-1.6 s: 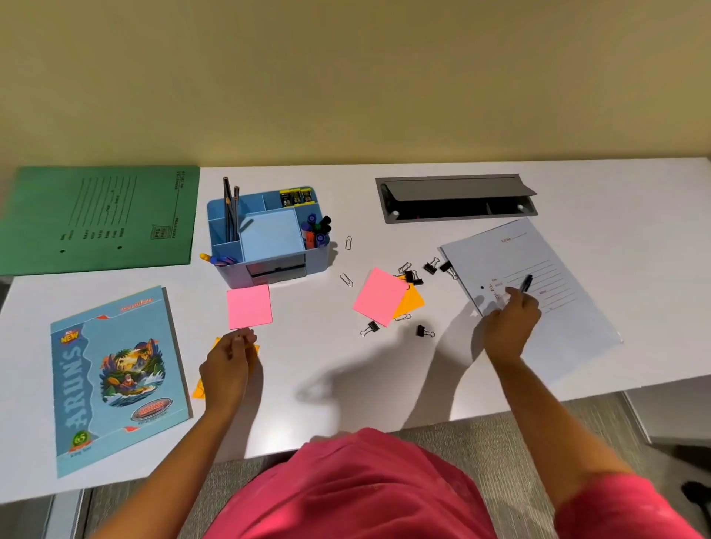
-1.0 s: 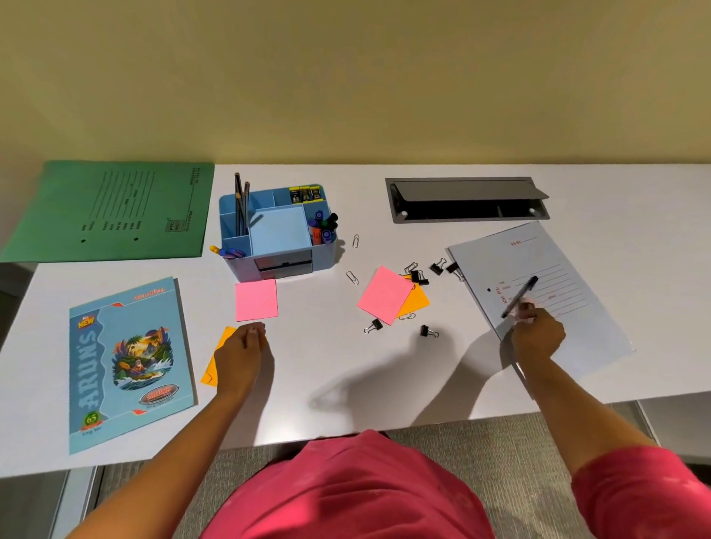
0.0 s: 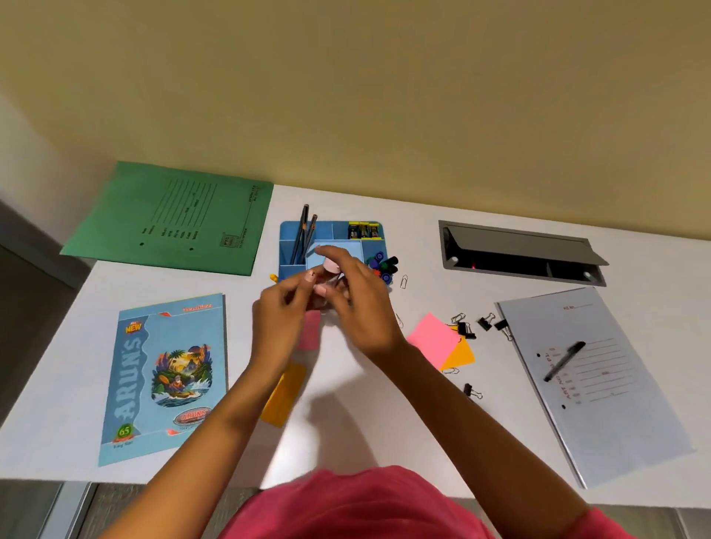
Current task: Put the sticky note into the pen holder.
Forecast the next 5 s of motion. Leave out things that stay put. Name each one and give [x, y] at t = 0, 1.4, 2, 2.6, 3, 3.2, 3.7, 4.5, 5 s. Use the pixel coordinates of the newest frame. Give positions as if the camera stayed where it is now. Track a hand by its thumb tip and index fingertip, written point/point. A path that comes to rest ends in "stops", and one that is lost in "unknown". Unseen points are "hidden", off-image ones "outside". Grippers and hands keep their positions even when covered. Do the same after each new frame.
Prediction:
black pen: [564, 361] [564, 361] [564, 361] [567, 346] [556, 341] [530, 310] [329, 244] hidden hidden
glue stick with pink cap: [329, 270] hidden [285, 247] stops
left hand: [312, 271]/[325, 268] [271, 272]/[278, 254] [269, 278]/[275, 259] [273, 281]/[274, 262] [273, 281]/[275, 262] [274, 280]/[276, 263] [276, 280]/[280, 265] [270, 280]/[275, 261] [269, 280]/[274, 259]
right hand: [328, 284]/[321, 247] [290, 262]/[279, 248] [450, 303]/[442, 290] [535, 357]/[550, 352] [536, 357]/[551, 362] [503, 328]/[506, 317] [318, 242]/[314, 240] [309, 251]/[305, 252] [306, 243]/[317, 207]

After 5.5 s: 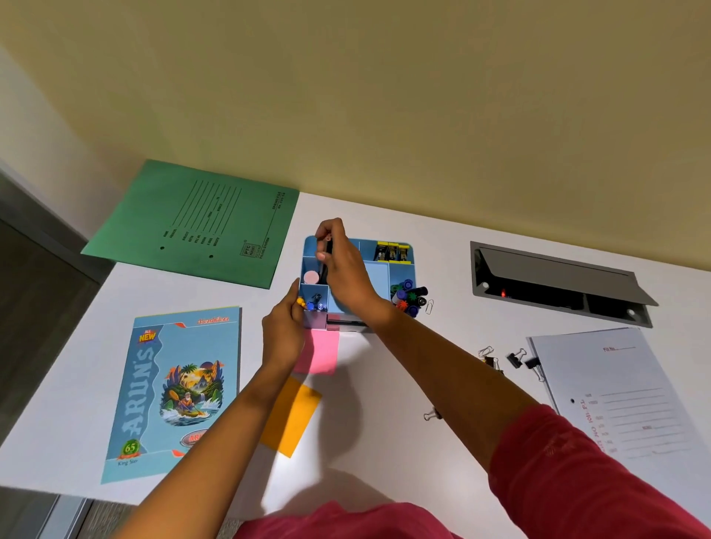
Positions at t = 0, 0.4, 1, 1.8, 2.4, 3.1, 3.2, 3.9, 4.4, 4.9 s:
blue pen holder: [362, 283] [362, 283] [362, 283] [346, 279] [350, 287] [358, 290] [359, 290] [365, 304] [368, 320] [366, 321]
bunch of black pencils: [327, 256] [327, 268] [329, 265] [357, 268] stops
pink sticky note pad: [465, 377] [465, 377] [465, 377] [465, 377] [465, 377] [451, 377] [450, 376] [450, 295] [404, 285] [405, 291]
left hand: [290, 302]/[296, 279] [291, 304]/[298, 279] [293, 303]/[301, 278] [271, 285]/[281, 297] [334, 300]/[334, 305] [325, 285]/[327, 277] [325, 285]/[328, 278] [329, 302]/[335, 309] [332, 316]/[346, 310] [331, 317]/[337, 303]
right hand: [332, 263]/[318, 240] [327, 285]/[317, 245] [312, 262]/[329, 240] [422, 265]/[414, 254] [426, 303]/[419, 289] [446, 380]/[467, 350] [444, 378]/[464, 351] [467, 278]/[470, 268] [413, 269]/[415, 254] [429, 275]/[439, 264]

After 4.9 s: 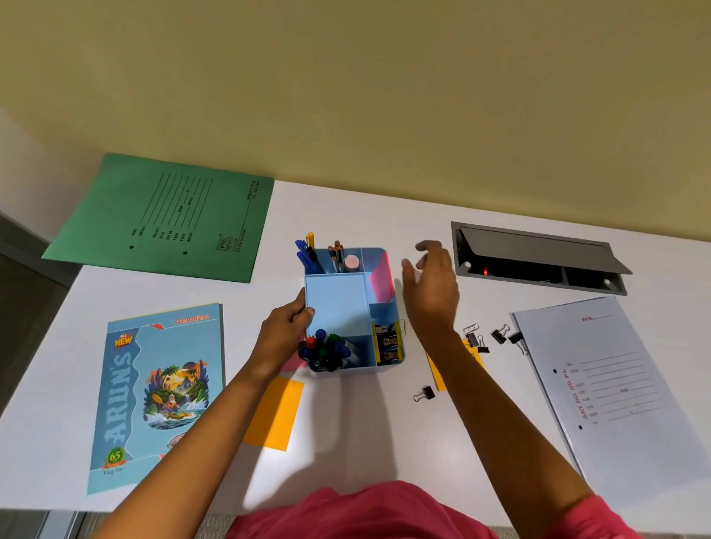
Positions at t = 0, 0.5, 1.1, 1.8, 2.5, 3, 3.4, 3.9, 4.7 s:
orange sticky note pad: [444, 369] [447, 366] [434, 368] [470, 324] [386, 270] [371, 288] stops
pink sticky note pad: [293, 362] [293, 362] [293, 362] [293, 362] [293, 362] [291, 352] [284, 351] [271, 339] [376, 283]
left hand: [313, 308]/[319, 292] [312, 307]/[325, 303] [309, 307]/[318, 295] [310, 307]/[317, 290] [312, 306]/[316, 290] [291, 348]/[279, 329] [287, 387]/[265, 342] [267, 297]/[262, 297] [285, 367]/[259, 347]
right hand: [409, 258]/[419, 247] [449, 376]/[487, 370] [436, 364]/[470, 366] [481, 322]/[491, 326] [386, 274]/[401, 267] [381, 272]/[403, 264] [371, 312]/[386, 302] [351, 305]/[366, 284] [398, 270]/[391, 285]

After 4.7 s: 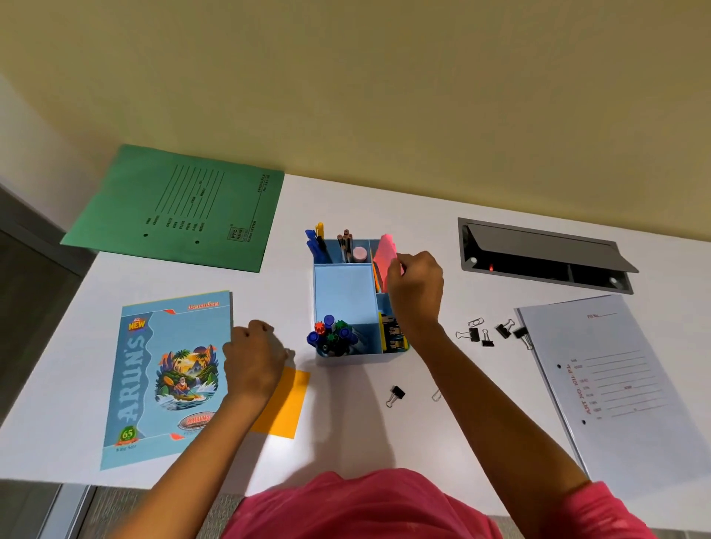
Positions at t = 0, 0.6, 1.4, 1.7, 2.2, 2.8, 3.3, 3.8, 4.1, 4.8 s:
orange sticky note pad: [283, 402] [288, 402] [268, 296] [318, 279] [402, 249] [380, 257] [376, 256] [383, 267] [322, 271] [322, 271]
left hand: [291, 353]/[266, 334] [285, 385]/[263, 357] [257, 284]/[254, 272] [302, 261]/[302, 245] [310, 293]/[302, 270] [326, 301]/[311, 275] [326, 301]/[311, 276] [326, 302]/[312, 277] [325, 302]/[313, 278] [319, 316]/[303, 312]
right hand: [403, 260]/[396, 275] [396, 261]/[395, 265] [347, 281]/[352, 262] [335, 271]/[338, 265] [411, 257]/[420, 256] [381, 262]/[397, 261] [371, 264]/[390, 255] [387, 273]/[399, 273] [400, 279]/[405, 280] [384, 342]/[402, 339]

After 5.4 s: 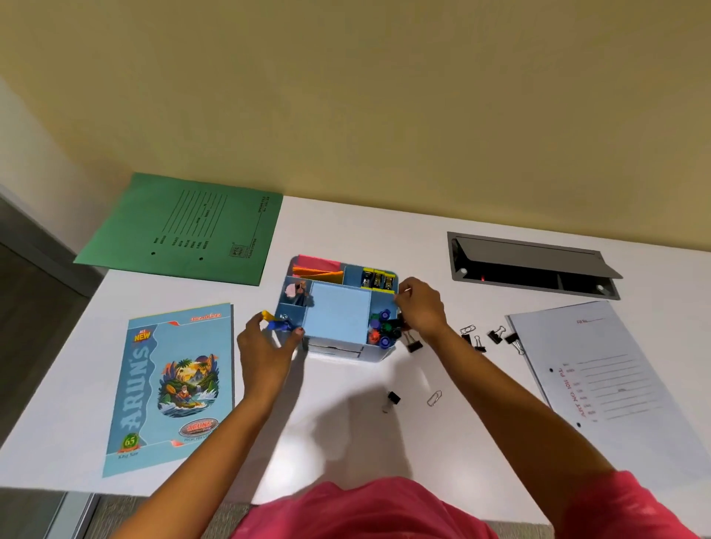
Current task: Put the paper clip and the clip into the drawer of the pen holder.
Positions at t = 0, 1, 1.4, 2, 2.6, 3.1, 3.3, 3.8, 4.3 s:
clear plastic drawer: [334, 347] [334, 347] [358, 341] [359, 360] [361, 367] [374, 365] [378, 367] [384, 370] [399, 373]
black binder clip: [392, 399] [392, 399] [392, 399] [392, 399] [389, 395] [419, 377] [398, 372] [344, 361] [344, 361]
left hand: [301, 329]/[268, 314] [320, 339]/[309, 319] [322, 339]/[304, 327] [323, 355]/[329, 372] [335, 372]/[338, 374] stops
right hand: [399, 296]/[396, 293] [355, 370]/[350, 358] [356, 361]/[352, 347] [347, 386]/[350, 373] [372, 396]/[387, 381] [414, 377]/[412, 367] [389, 355]/[382, 355] [379, 354]/[376, 356] [473, 421]/[464, 400]

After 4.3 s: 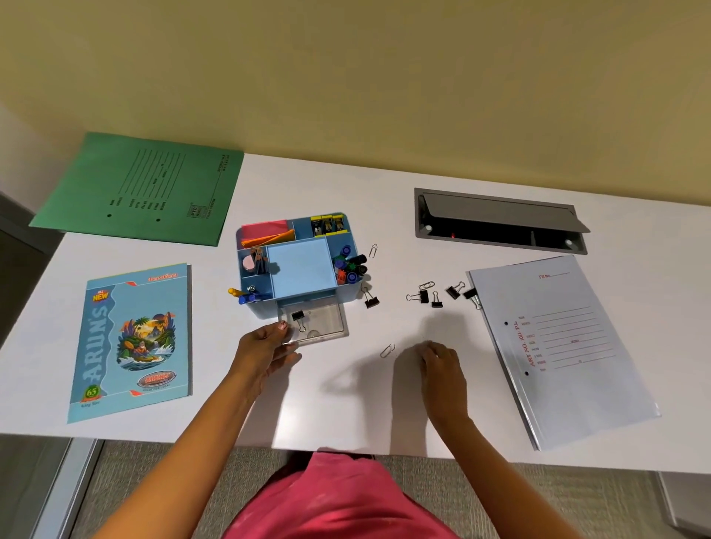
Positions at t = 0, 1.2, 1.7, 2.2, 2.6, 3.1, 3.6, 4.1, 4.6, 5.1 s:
black binder clip: [425, 350] [311, 323] stops
black binder clip: [422, 297] [422, 297] [423, 297] [421, 310] [333, 317] [333, 324] stops
black binder clip: [371, 301] [371, 301] [371, 301] [371, 301] [371, 301] [372, 301] [372, 301] [359, 306] [324, 320] [316, 330]
black binder clip: [437, 302] [437, 302] [437, 302] [437, 302] [437, 302] [437, 302] [437, 302] [437, 302] [437, 302] [421, 319]
right hand: [426, 373]/[419, 354] [329, 323]/[314, 312] [435, 319]/[427, 291] [417, 319]/[423, 311] [333, 318]/[338, 317] [353, 295]/[352, 296] [366, 305]/[377, 295] [355, 309]/[359, 300] [320, 316]/[324, 314] [419, 323]/[421, 309]

